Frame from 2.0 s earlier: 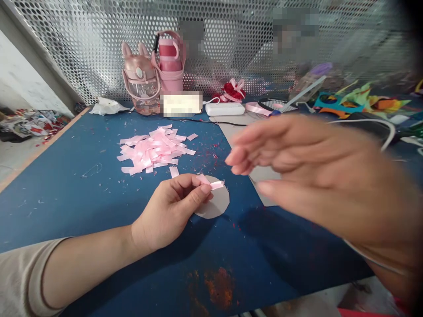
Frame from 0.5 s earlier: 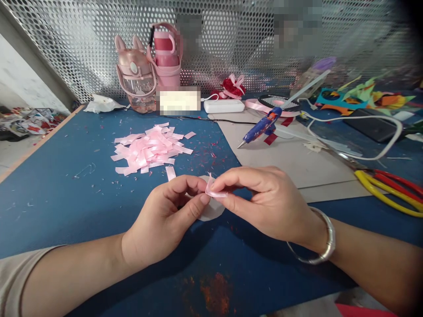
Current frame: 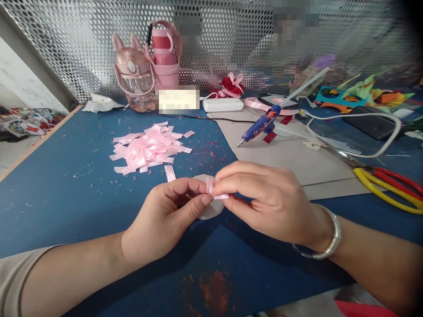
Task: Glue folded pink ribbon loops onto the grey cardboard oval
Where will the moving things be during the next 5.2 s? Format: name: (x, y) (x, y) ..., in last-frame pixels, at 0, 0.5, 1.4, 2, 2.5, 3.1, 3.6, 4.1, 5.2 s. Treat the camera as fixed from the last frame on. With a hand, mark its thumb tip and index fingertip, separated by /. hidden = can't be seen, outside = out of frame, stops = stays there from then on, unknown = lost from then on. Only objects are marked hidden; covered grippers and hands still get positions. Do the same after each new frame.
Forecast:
folded pink ribbon piece: (213, 191) (211, 195) (211, 194) (211, 191) (212, 190) (208, 187) (206, 187) (208, 185) (206, 189)
left hand: (214, 196)/(217, 198) (215, 199)/(213, 205) (207, 199)/(206, 204) (210, 199)/(214, 199) (210, 196)/(211, 204) (209, 191)/(207, 192) (211, 190)/(211, 187) (209, 186)/(209, 187) (214, 190)/(211, 196)
right hand: (224, 187)/(213, 199) (223, 193)/(217, 208) (212, 197)/(208, 199) (209, 192)/(210, 198) (222, 190)/(212, 176) (210, 185)/(214, 192) (210, 186)/(213, 190) (211, 188)/(215, 191) (220, 188)/(210, 194)

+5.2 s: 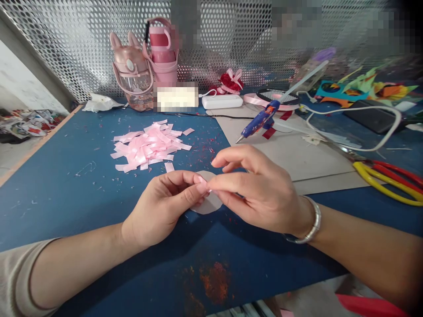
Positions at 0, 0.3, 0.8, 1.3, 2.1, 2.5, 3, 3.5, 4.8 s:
folded pink ribbon piece: (204, 183) (206, 185) (208, 181) (207, 181) (210, 187) (211, 184) (212, 188) (209, 184) (204, 188)
right hand: (219, 182)/(208, 188) (215, 186)/(206, 192) (216, 182)/(212, 189) (215, 182)/(209, 189) (220, 181)/(212, 182) (211, 190)/(214, 186) (211, 186)/(211, 190) stops

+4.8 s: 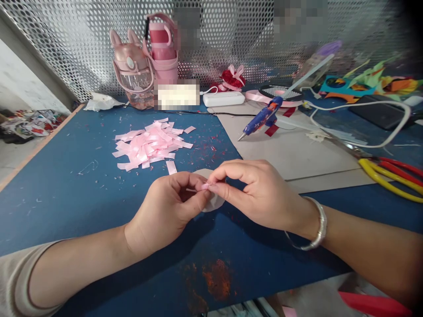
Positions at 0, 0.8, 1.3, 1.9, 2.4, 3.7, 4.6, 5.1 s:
folded pink ribbon piece: (206, 186) (210, 186) (221, 202) (214, 193) (216, 187) (210, 179) (211, 179) (208, 176)
left hand: (214, 190)/(208, 195) (223, 191)/(195, 172) (228, 208)/(208, 172) (229, 196)/(219, 201) (226, 190)/(220, 196) (218, 182)/(211, 191) (216, 179)/(213, 190) (215, 176)/(211, 189)
right hand: (211, 182)/(209, 188) (220, 185)/(201, 177) (218, 206)/(216, 211) (220, 182)/(217, 189) (215, 189)/(216, 192) unknown

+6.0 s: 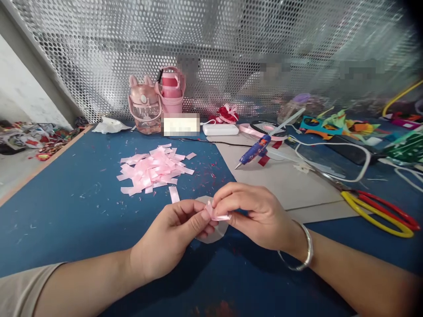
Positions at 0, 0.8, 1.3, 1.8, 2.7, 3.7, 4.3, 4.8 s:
left hand: (219, 210)/(218, 223) (222, 214)/(215, 220) (218, 211)/(216, 219) (216, 218)/(209, 214) (212, 211)/(215, 217) (214, 215)/(213, 223) (215, 220)/(210, 233) (216, 221)/(209, 228)
right hand: (219, 209)/(215, 219) (216, 214)/(213, 223) (218, 213)/(213, 221) (211, 211)/(210, 214) (217, 206)/(212, 214) (222, 208)/(208, 202) (212, 215)/(211, 221) (214, 194)/(208, 197)

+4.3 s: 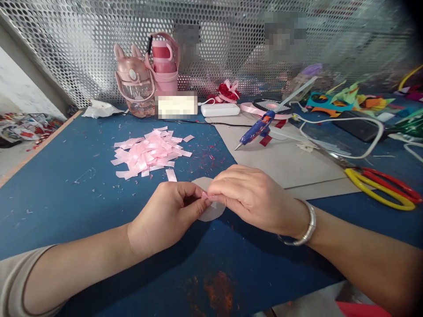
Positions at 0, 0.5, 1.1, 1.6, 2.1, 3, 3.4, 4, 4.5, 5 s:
folded pink ribbon piece: (206, 195) (206, 193) (208, 194) (197, 180) (197, 178) (204, 183) (206, 182) (203, 184) (205, 183) (209, 190)
left hand: (213, 199)/(209, 212) (214, 201)/(207, 207) (215, 203)/(207, 208) (208, 187)/(199, 194) (215, 183)/(198, 201) (208, 182)/(204, 183) (211, 183)/(206, 183) (213, 187)/(207, 185) (216, 194)/(199, 178) (207, 193)/(206, 198)
right hand: (210, 194)/(209, 201) (211, 173)/(205, 177) (211, 192)/(207, 199) (214, 176)/(215, 179) (212, 183)/(204, 187) (210, 180)/(207, 186) (212, 180)/(210, 186) (210, 187)/(208, 192) (220, 180)/(220, 191) (218, 185)/(222, 202)

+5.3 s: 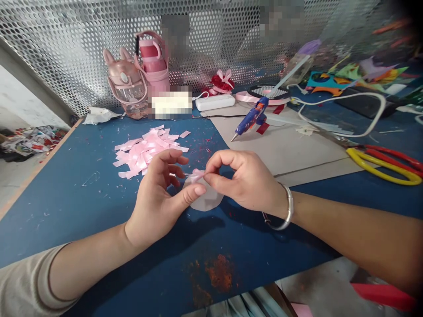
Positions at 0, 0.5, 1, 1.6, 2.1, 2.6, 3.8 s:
folded pink ribbon piece: (198, 174) (195, 169) (195, 173) (192, 168) (193, 167) (197, 166) (190, 172)
left hand: (202, 183)/(183, 157) (204, 175)/(198, 179) (199, 176)/(198, 177) (199, 168)/(197, 184) (202, 171)/(199, 172) (175, 150)/(178, 152) (202, 174)/(200, 187)
right hand: (207, 175)/(209, 179) (197, 174)/(200, 177) (199, 174)/(198, 178) (198, 177)/(196, 178) (200, 174)/(200, 180) (204, 171)/(204, 176) (206, 174)/(201, 181)

